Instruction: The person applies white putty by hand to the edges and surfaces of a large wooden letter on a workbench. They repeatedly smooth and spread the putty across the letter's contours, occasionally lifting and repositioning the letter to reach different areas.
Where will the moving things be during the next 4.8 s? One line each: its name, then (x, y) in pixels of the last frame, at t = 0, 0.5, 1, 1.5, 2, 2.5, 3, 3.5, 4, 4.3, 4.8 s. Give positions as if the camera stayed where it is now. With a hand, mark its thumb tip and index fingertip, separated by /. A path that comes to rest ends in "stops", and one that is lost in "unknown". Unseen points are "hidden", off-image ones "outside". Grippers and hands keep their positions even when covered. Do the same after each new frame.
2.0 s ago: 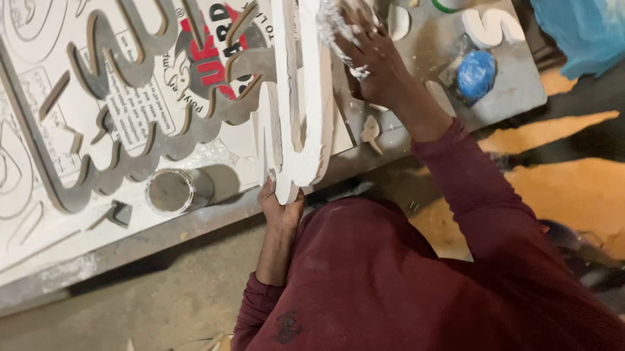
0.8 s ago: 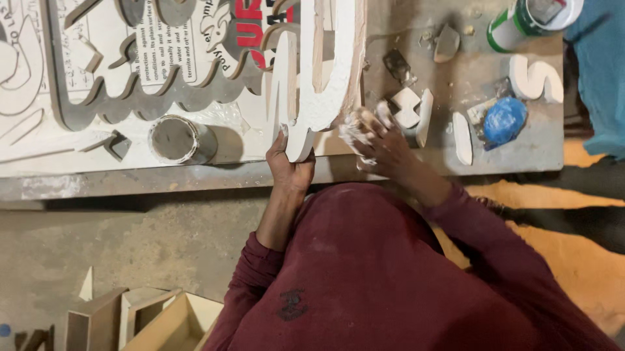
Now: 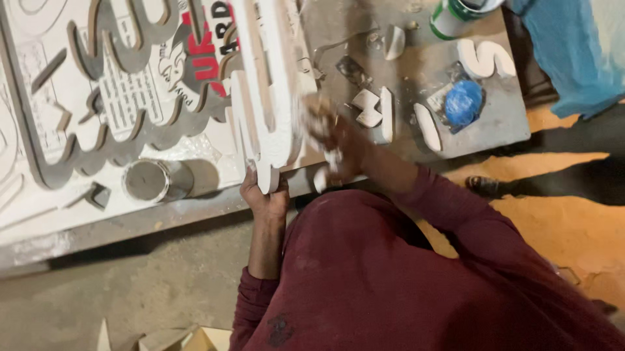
large white wooden calligraphy letter: (259, 68) (274, 53) (264, 25) (308, 34) (149, 196) (62, 326) (77, 275) (70, 261) (84, 206) (88, 152) (168, 81)
left hand: (250, 167)/(253, 159) (259, 160)/(267, 148) (257, 148)/(263, 139) (289, 136)/(298, 125) (172, 278)/(172, 256) outside (117, 332)/(109, 325) (110, 321)/(102, 313) (119, 273)/(122, 256) (120, 237)/(123, 220) (172, 179)/(177, 163)
right hand: (319, 163)/(304, 133) (331, 110)/(321, 69) (334, 130)/(322, 107) (355, 163)/(348, 140) (299, 143)/(283, 125) (183, 154)/(184, 152) (197, 142)/(205, 139) (183, 149)/(189, 150) (110, 195)/(81, 186) (145, 207)/(107, 177) (266, 146)/(252, 114)

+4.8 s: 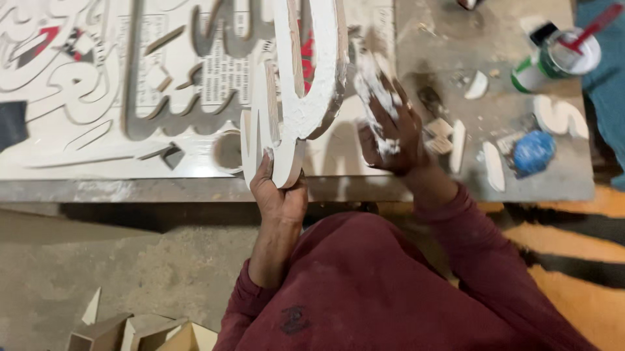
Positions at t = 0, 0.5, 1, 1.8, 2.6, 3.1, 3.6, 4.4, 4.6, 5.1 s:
large white wooden calligraphy letter: (291, 63) (364, 68) (393, 70) (381, 92) (365, 104) (354, 116) (373, 120) (376, 118) (368, 127) (355, 137)
left hand: (263, 151)/(269, 139) (324, 142)/(334, 133) (357, 154)/(363, 146) (365, 149)/(366, 141) (360, 150)/(340, 152) (346, 161)/(326, 163) (351, 164)/(338, 155) (351, 172)/(340, 166) (344, 181)/(335, 175) (332, 185)/(324, 182)
right hand: (363, 140)/(364, 107) (421, 151)/(431, 109) (486, 140)/(501, 79) (420, 151)/(417, 130) (427, 148)/(402, 134) (405, 179)/(394, 159) (434, 149)/(412, 117) (419, 120)/(414, 79) (415, 125)/(411, 92) (396, 136)/(390, 106)

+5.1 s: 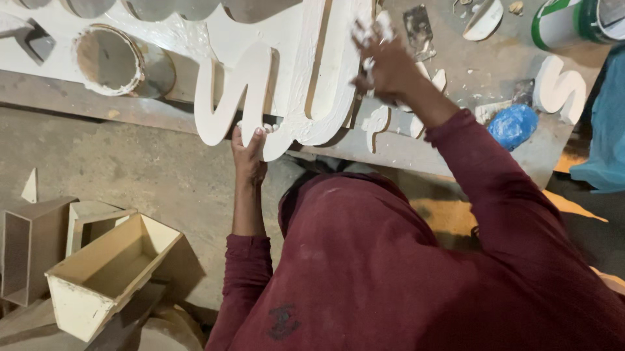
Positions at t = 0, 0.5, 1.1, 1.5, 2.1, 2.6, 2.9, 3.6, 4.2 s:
right hand: (350, 82)/(355, 34) (355, 54)/(363, 16) (361, 61)/(368, 13) (351, 71)/(355, 22) (351, 135)/(341, 91) (349, 127)/(343, 81) (358, 81)/(359, 36) (372, 37)/(383, 4) (374, 31)/outside

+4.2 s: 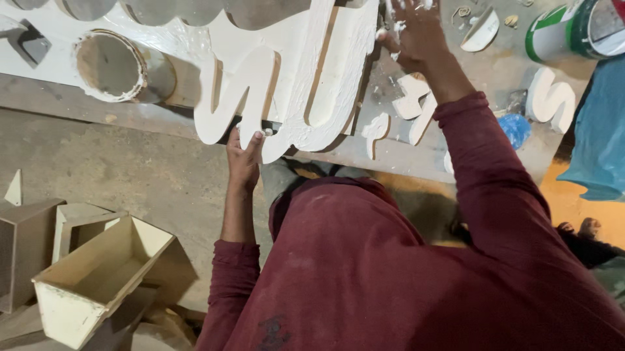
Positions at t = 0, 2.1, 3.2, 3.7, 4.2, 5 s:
large white wooden calligraphy letter: (305, 68) (272, 106) (283, 93) (277, 92) (279, 90) (292, 94)
left hand: (260, 132)/(254, 123) (245, 139)/(251, 129) (247, 141)/(251, 134) (246, 143)/(250, 133) (246, 141)/(251, 133) (256, 140)/(258, 133)

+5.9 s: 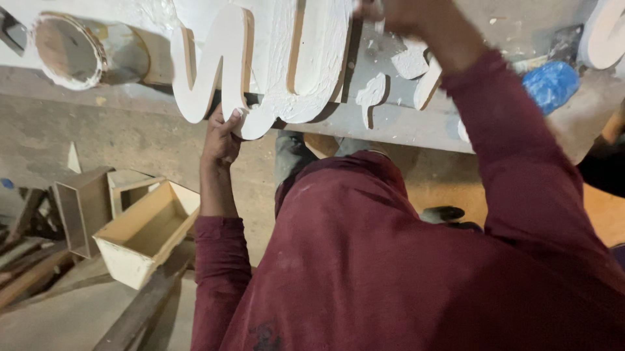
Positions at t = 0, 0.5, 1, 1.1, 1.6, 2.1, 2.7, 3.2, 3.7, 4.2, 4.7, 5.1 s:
large white wooden calligraphy letter: (273, 49) (272, 51) (261, 72) (260, 72) (257, 87) (257, 91) (253, 89) (254, 92) (255, 88) (254, 89) (256, 84) (257, 83)

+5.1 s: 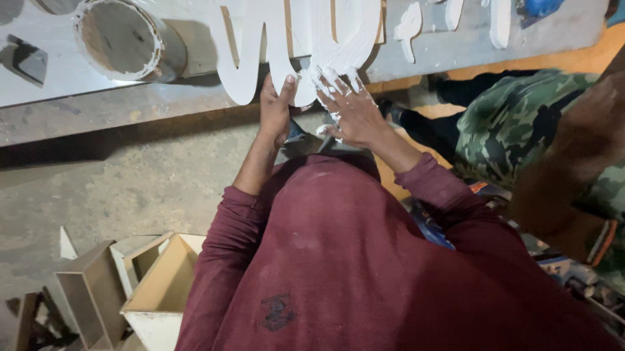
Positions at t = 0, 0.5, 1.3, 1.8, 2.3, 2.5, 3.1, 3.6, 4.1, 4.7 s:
open metal putty can: (129, 41) (129, 41) (129, 41) (129, 41) (129, 41) (129, 41) (129, 41) (129, 41) (129, 41) (135, 29)
left hand: (290, 78)/(291, 72) (283, 80)/(290, 75) (299, 97)/(305, 87) (290, 101)/(298, 93) (284, 107)/(288, 95) (258, 128)/(259, 113) (258, 204)/(259, 206) (248, 169)/(223, 161) (206, 73)/(133, 68) (183, 59)/(108, 23)
right hand: (318, 133)/(317, 86) (327, 107)/(327, 61) (329, 132)/(325, 87) (326, 136)/(323, 95) (339, 128)/(342, 91) (372, 104)/(383, 79) (384, 94)/(386, 73) (348, 93)/(338, 77) (177, 34)/(168, 32) (186, 33)/(194, 39)

